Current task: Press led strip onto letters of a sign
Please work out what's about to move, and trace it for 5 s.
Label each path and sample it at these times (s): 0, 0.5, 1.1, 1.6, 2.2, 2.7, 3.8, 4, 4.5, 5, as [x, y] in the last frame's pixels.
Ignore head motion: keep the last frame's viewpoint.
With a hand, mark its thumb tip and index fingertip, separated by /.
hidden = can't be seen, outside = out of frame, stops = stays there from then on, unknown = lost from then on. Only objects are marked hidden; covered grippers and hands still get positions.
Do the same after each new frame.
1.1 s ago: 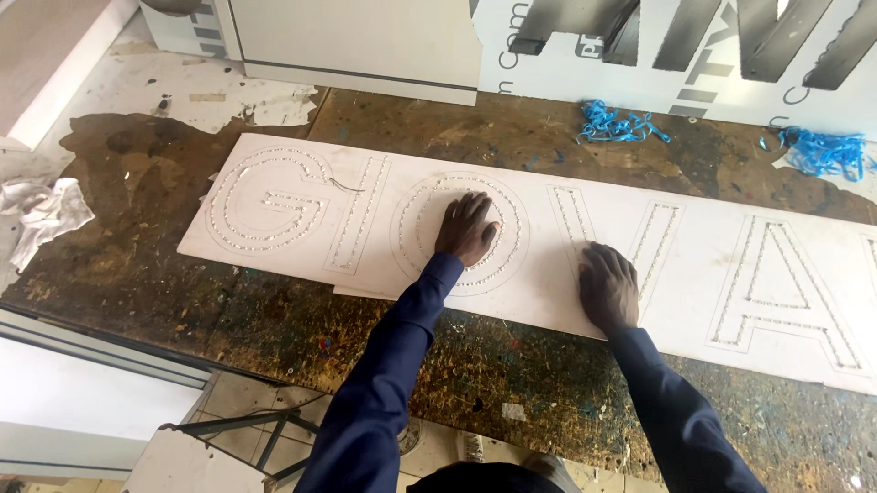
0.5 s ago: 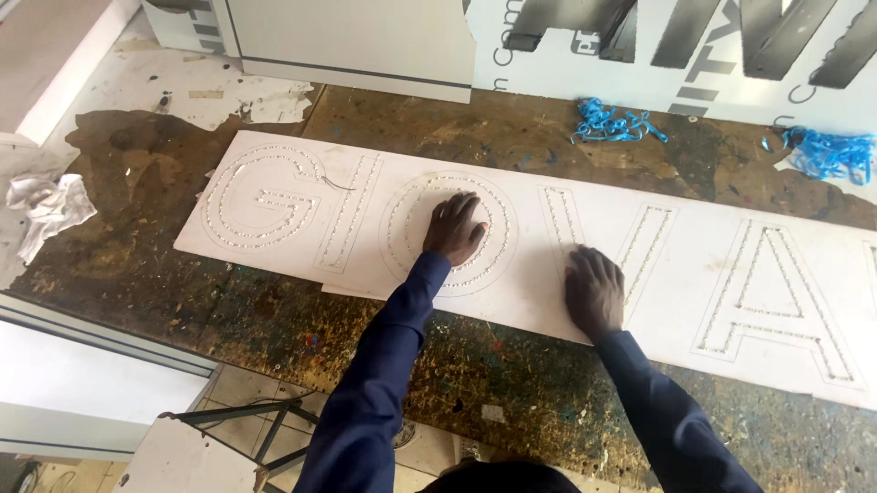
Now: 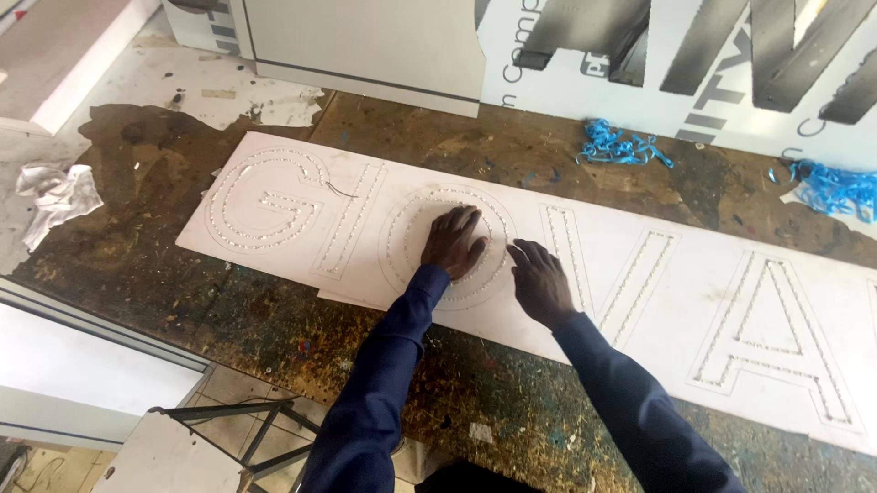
left hand: [486, 238]/[481, 214] [482, 238]/[480, 213] [437, 223]/[433, 200] [437, 221]/[435, 201] [448, 215]/[455, 202] [453, 216]/[460, 209] [434, 272]/[442, 222] [449, 281]/[449, 226] [429, 279]/[450, 232] [417, 264]/[440, 229]
right hand: [515, 270]/[508, 248] [505, 264]/[489, 234] [503, 249]/[499, 221] [511, 245]/[505, 221] [505, 238]/[498, 220] [502, 239]/[498, 220] [512, 252]/[496, 230] [511, 251]/[496, 228] [477, 271]/[476, 251] [415, 272]/[436, 235]

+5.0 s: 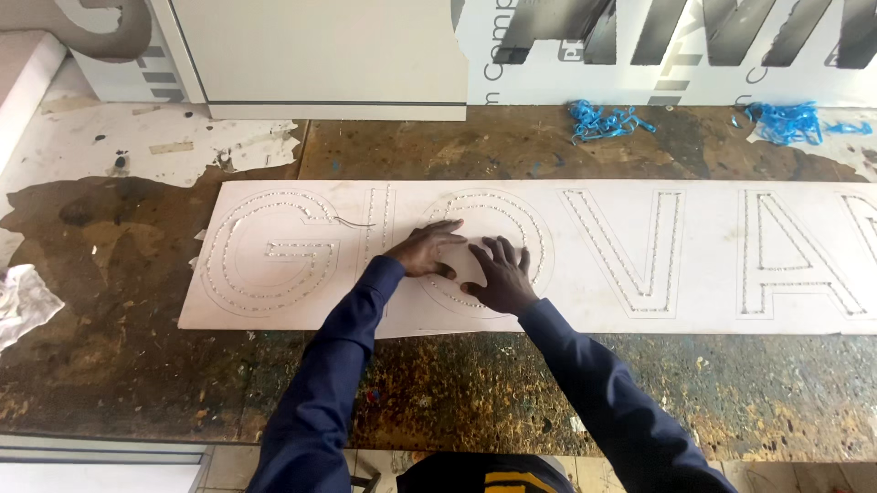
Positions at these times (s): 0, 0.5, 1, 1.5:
left hand: [461, 280]/[470, 240] [453, 265]/[447, 215] [450, 262]/[440, 224] [438, 285]/[438, 230]
right hand: [461, 289]/[469, 247] [470, 297]/[455, 278] stops

